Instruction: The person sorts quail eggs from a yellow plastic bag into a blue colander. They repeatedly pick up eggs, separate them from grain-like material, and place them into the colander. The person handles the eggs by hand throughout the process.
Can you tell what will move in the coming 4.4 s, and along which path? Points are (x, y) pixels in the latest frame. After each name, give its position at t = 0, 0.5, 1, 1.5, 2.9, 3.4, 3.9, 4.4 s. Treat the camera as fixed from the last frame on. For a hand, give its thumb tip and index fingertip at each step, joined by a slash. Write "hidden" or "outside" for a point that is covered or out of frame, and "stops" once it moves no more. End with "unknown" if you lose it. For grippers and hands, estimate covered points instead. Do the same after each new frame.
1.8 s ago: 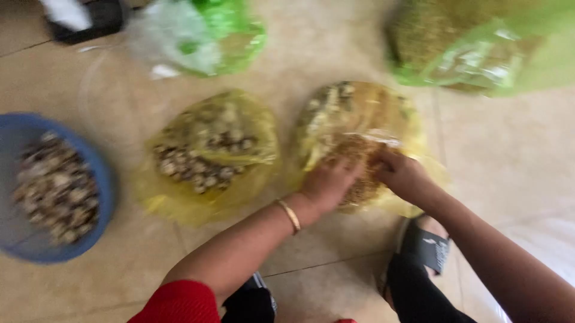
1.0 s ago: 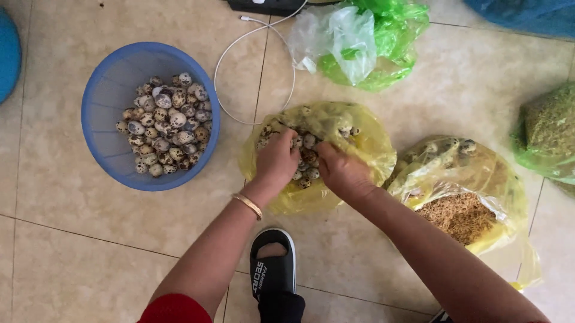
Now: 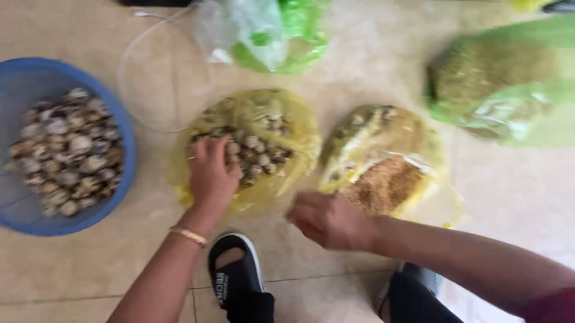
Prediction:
pair of speckled quail eggs: hidden hidden hidden hidden hidden (383, 195) (373, 185) (369, 190)
left hand: (234, 166)/(225, 138) (369, 240)/(369, 232) (386, 194)/(379, 202) (366, 184)/(367, 181) (380, 194)/(379, 183) (386, 204)/(379, 192) (394, 173)/(388, 180) (373, 204)/(370, 199)
right hand: (292, 225)/(290, 224) (385, 199)/(371, 193) (399, 193)/(385, 186) (406, 194)/(396, 187) (393, 173)/(393, 176) (399, 174)/(403, 181) (391, 187)/(392, 178) (381, 182)/(381, 178)

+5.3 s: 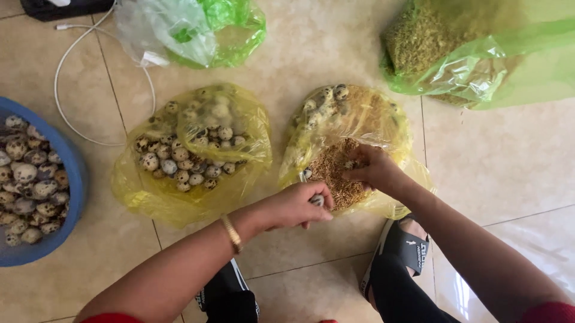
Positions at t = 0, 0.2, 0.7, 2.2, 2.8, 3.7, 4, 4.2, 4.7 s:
pair of speckled quail eggs: (316, 200) (266, 204) (169, 147) hidden hidden hidden hidden hidden hidden
a few speckled quail eggs: (353, 165) (348, 174) (201, 144) hidden hidden hidden hidden hidden hidden
speckled quail egg: hidden hidden hidden hidden hidden hidden (315, 165) (302, 169) (264, 182)
handful of speckled quail eggs: hidden hidden hidden hidden hidden hidden (341, 173) (337, 173) (326, 173)
left hand: (329, 217)/(327, 206) (278, 216)/(279, 208) (167, 149)/(168, 137) (343, 220)/(345, 214) (299, 168)/(298, 163) (317, 170)/(319, 165) (303, 181)/(311, 171) (306, 197)/(305, 183) (289, 205)/(295, 194)
right hand: (346, 178)/(351, 159) (342, 182)/(337, 170) (197, 150)/(215, 146) (333, 171)/(318, 163) (325, 167)/(326, 156) (332, 178)/(343, 164) (333, 166)/(330, 166) (310, 177)/(311, 166) (319, 172)/(313, 163)

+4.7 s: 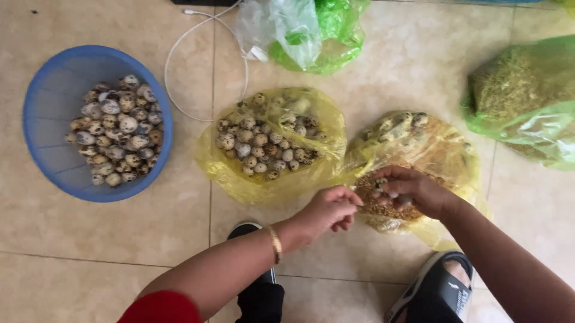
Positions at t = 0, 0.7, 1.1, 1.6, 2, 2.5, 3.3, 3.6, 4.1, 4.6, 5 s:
yellow plastic bag of rice husks: (415, 173) (415, 173) (415, 173) (415, 173) (402, 176) (409, 177) (408, 174) (407, 173) (405, 175) (411, 174) (412, 177)
speckled quail egg: (328, 184) (266, 187) (243, 163) (253, 186) (267, 188) (261, 189) (279, 238) hidden hidden hidden (292, 239)
handful of speckled quail eggs: (388, 191) (314, 210) (289, 157) hidden hidden hidden hidden hidden hidden hidden hidden
left hand: (352, 211)/(357, 203) (259, 165)/(283, 164) (246, 157)/(254, 144) (266, 171)/(271, 163) (282, 171)/(288, 164) (274, 172)/(281, 167) (292, 224)/(298, 224) (295, 227)/(300, 227) (295, 229)/(301, 227) (299, 225)/(307, 223) (306, 226)/(313, 227)
right hand: (383, 188)/(375, 178) (307, 207)/(295, 197) (284, 136)/(278, 137) (375, 217)/(370, 220) (395, 148)/(405, 146) (397, 149)/(405, 142) (389, 148)/(389, 137) (379, 148)/(391, 141) (370, 150)/(379, 136) (395, 156)/(400, 150) (401, 159)/(407, 156)

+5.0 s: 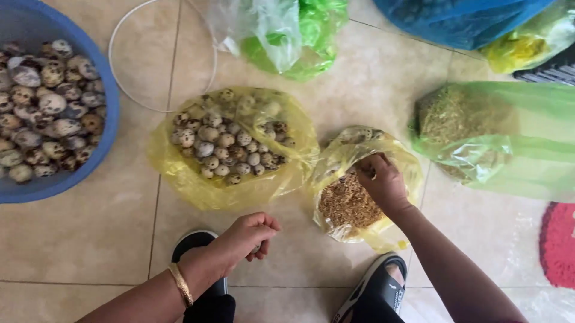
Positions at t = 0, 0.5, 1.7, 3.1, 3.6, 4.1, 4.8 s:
speckled quail egg: (256, 247) (258, 245) (226, 168) hidden hidden hidden hidden
handful of speckled quail eggs: (371, 173) hidden (252, 161) (261, 154) (264, 158) hidden hidden
left hand: (271, 233)/(278, 234) (275, 232)/(280, 233) (222, 141)/(237, 144) (225, 145)/(227, 139) (229, 150)/(231, 142) (321, 243)/(327, 232) (352, 220)/(364, 217)
right hand: (359, 170)/(364, 168) (343, 161)/(352, 162) (250, 140)/(247, 144) (262, 131)/(266, 133) (266, 137)/(274, 135) (363, 215)/(361, 204) (386, 204)/(379, 188)

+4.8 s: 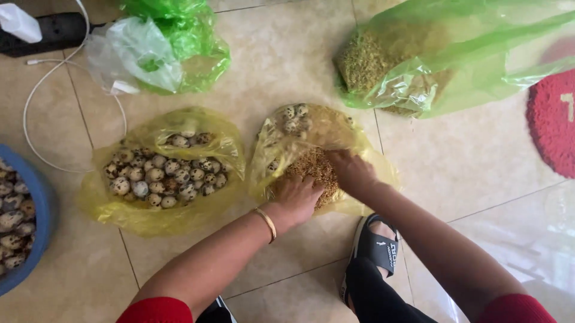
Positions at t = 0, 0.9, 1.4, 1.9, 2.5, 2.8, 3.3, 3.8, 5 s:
left hand: (305, 199)/(320, 190) (286, 186)/(291, 183) (278, 194)/(281, 181) (289, 181)/(291, 172) (293, 166)/(295, 162) (295, 172)/(300, 164) (288, 176)/(293, 173) (286, 195)/(290, 189) (249, 182)/(264, 186)
right hand: (338, 169)/(328, 156) (309, 188)/(299, 178) (302, 183)/(294, 165) (323, 171)/(315, 173) (320, 176)/(322, 172) (316, 185)/(317, 173) (337, 165)/(322, 159) (304, 161)/(312, 160) (306, 167)/(296, 184)

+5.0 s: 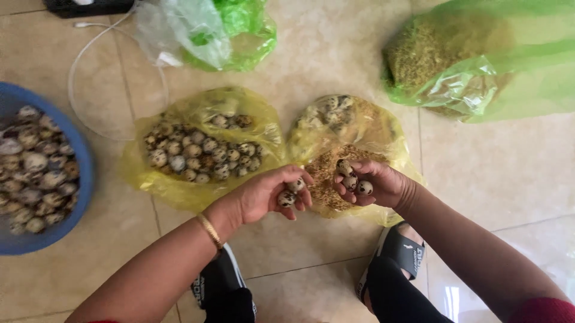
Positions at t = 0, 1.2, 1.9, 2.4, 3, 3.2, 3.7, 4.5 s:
pair of speckled quail eggs: (290, 192) (197, 161) (188, 151) (190, 147) (189, 139) hidden hidden hidden
handful of speckled quail eggs: (353, 179) (222, 154) (224, 158) (232, 151) (237, 148) (222, 164) hidden hidden
left hand: (296, 172)/(309, 177) (194, 150)/(193, 143) (190, 147)/(189, 138) (194, 150)/(193, 136) (193, 150)/(191, 137) (191, 151)/(189, 138) (191, 158)/(191, 138) (241, 169)/(246, 160)
right hand: (353, 163)/(338, 179) (211, 131)/(210, 146) (214, 133)/(213, 145) (231, 138)/(220, 134) (236, 150)/(227, 131) (216, 169)/(205, 151) (257, 207)/(249, 209) (317, 185)/(313, 180)

